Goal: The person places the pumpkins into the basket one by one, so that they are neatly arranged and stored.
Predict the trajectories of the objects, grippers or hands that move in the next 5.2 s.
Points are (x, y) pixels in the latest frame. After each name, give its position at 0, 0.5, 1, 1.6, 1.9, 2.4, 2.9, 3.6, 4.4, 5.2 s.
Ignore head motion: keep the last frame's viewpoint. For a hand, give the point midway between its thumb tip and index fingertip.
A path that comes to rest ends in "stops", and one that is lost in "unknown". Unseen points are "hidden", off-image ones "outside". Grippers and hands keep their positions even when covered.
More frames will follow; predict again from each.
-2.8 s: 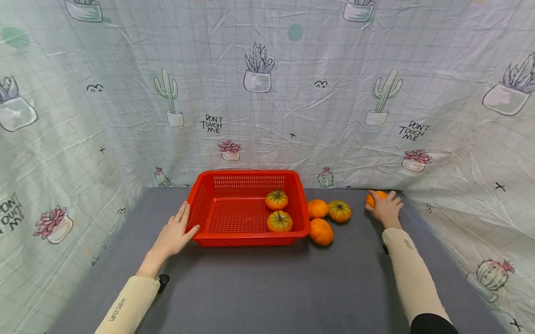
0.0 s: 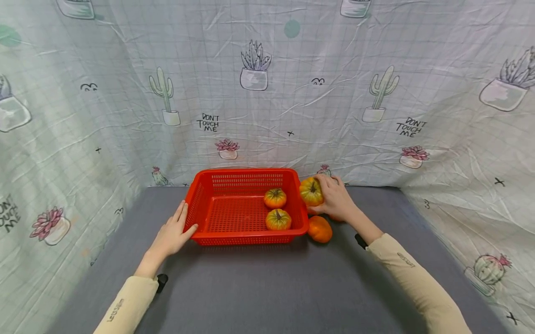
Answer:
small orange-yellow pumpkin: (312, 192) (299, 186) (286, 176) (273, 167) (264, 164) (256, 170) (252, 182) (252, 191) (251, 197) (252, 199)
right hand: (309, 193) (296, 186) (282, 177) (269, 167) (260, 164) (252, 169) (249, 181) (248, 190) (250, 191) (251, 182)

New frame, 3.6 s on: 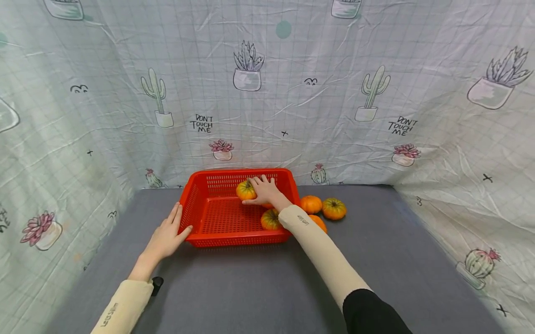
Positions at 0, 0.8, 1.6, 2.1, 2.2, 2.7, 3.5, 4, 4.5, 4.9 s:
right hand: (243, 190) (245, 191) (245, 182) (253, 175) (255, 177) (273, 188) (308, 206) (327, 206) (336, 204) (334, 204)

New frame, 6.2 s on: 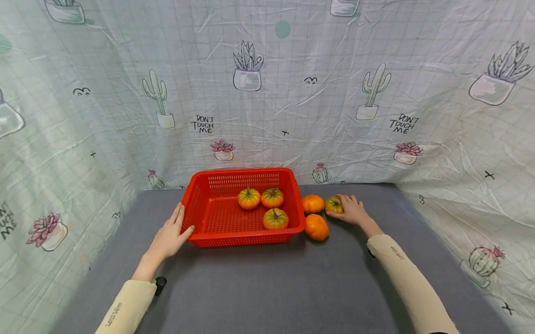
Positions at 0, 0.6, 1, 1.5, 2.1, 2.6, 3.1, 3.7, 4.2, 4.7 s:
small greenish-orange pumpkin: (335, 206) (336, 207) (337, 207) (339, 208) (334, 205) (326, 202) (319, 204) (307, 207) (292, 209) (276, 212)
right hand: (331, 204) (332, 207) (334, 207) (335, 208) (330, 206) (322, 203) (314, 206) (302, 208) (288, 211) (272, 212)

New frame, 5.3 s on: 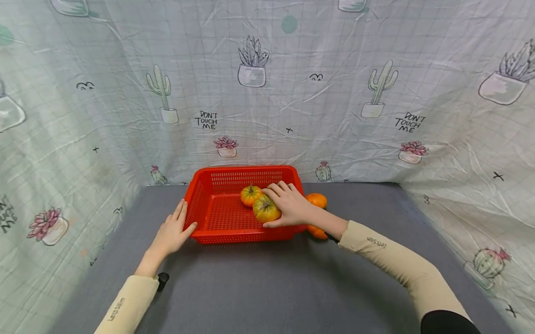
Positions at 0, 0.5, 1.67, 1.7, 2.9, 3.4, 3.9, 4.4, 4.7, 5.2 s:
small greenish-orange pumpkin: (267, 208) (259, 197) (249, 205) (249, 205) (253, 213) stops
right hand: (260, 209) (251, 198) (244, 207) (244, 207) (247, 215) (249, 211) (257, 208) (268, 219) (279, 224) (296, 235)

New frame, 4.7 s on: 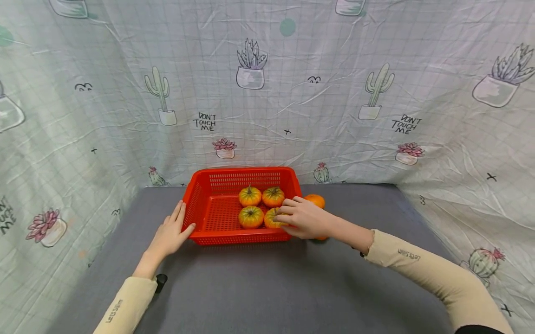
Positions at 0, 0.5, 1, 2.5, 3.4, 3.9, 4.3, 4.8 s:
small orange pumpkin: (317, 230) (317, 230) (317, 230) (317, 226) (328, 226) (333, 229) stops
right hand: (277, 226) (294, 237) (319, 227) (310, 227) (318, 229) (328, 232) stops

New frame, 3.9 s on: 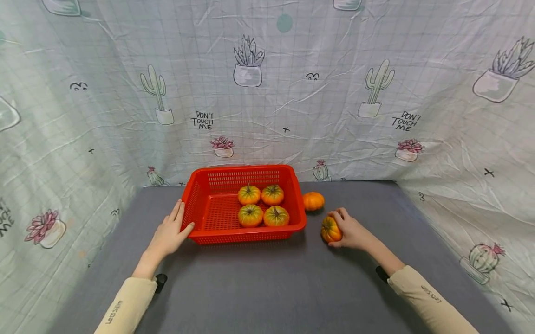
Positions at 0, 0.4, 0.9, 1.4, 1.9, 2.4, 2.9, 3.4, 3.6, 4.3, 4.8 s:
small orange pumpkin: (332, 229) (331, 229) (333, 230) (330, 231) (324, 227) (320, 219) (319, 211) (315, 201) (311, 198) (298, 191) (288, 177)
right hand: (327, 230) (326, 231) (328, 232) (325, 232) (320, 226) (316, 221) (315, 211) (312, 201) (308, 198) (295, 190) (285, 177)

